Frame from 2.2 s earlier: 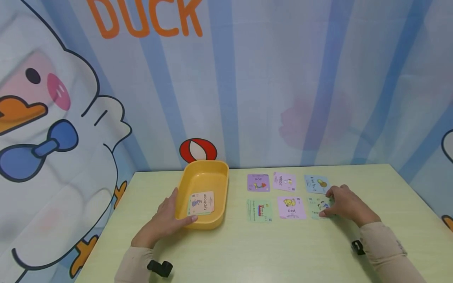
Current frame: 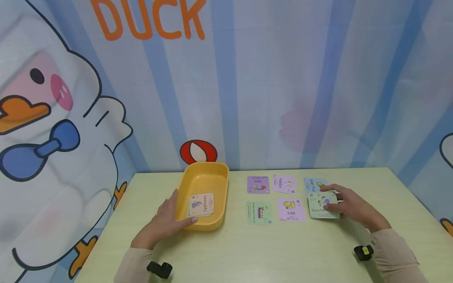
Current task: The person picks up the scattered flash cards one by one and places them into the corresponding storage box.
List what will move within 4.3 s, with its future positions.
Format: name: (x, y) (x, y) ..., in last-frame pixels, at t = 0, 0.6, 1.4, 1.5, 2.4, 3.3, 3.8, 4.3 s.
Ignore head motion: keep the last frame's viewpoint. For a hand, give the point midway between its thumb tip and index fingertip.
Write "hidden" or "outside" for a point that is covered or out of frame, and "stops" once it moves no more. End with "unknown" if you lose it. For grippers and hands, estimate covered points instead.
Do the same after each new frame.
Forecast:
green Teachers' Day flash card: (323, 205) (323, 198) (312, 192) (311, 192) (296, 187) (280, 187) (269, 186) (260, 186)
right hand: (313, 193) (312, 187) (303, 181) (303, 181) (289, 177) (275, 176) (265, 176) (256, 177)

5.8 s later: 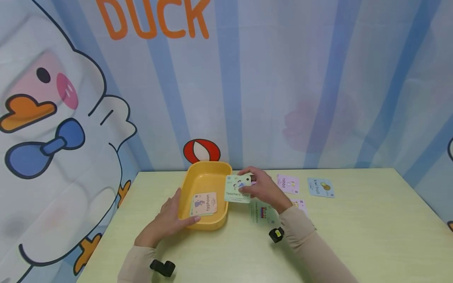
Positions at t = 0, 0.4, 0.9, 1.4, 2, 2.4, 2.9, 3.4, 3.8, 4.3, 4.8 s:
green Teachers' Day flash card: (238, 189) (231, 189) (222, 190) (214, 191) (208, 190) (207, 191) (206, 192) (206, 194) (206, 195) (206, 197) (206, 200)
right hand: (237, 179) (230, 180) (222, 181) (215, 181) (210, 180) (210, 181) (209, 182) (209, 183) stops

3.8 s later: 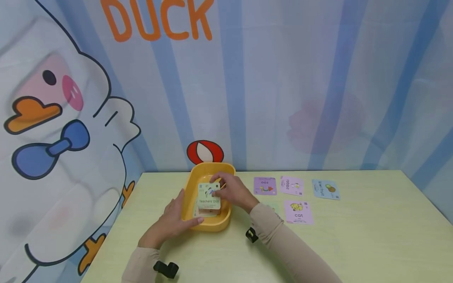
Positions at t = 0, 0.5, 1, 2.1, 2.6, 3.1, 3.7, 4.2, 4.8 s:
green Teachers' Day flash card: (210, 196) (209, 198) (210, 201) (211, 209) stops
right hand: (212, 185) (212, 186) (213, 186) (240, 184) (267, 180) (289, 179) (306, 177) (314, 180) (317, 184)

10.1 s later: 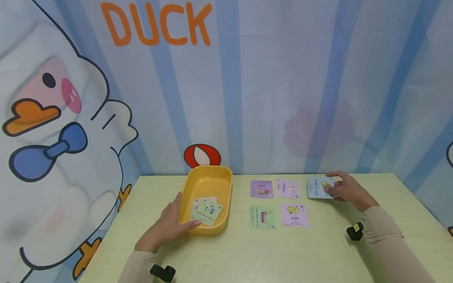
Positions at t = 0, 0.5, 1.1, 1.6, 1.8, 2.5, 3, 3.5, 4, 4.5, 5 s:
blue kiwi fruit flash card: (321, 188) (318, 185) (310, 181) (301, 180) (299, 179) (286, 178) (274, 180) (264, 181) (258, 182) (249, 183) (241, 186)
right hand: (316, 178) (313, 176) (305, 172) (298, 171) (296, 171) (285, 170) (274, 171) (265, 172) (259, 174) (250, 175) (243, 176)

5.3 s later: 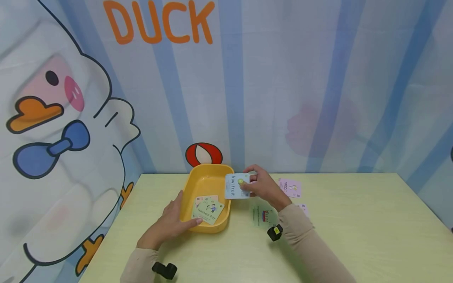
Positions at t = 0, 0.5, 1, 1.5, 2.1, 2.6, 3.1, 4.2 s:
blue kiwi fruit flash card: (238, 186) (231, 188) (225, 190) (219, 190) (212, 192) (211, 194) (211, 197) (210, 211)
right hand: (240, 177) (233, 178) (228, 181) (222, 181) (216, 182) (216, 184) stops

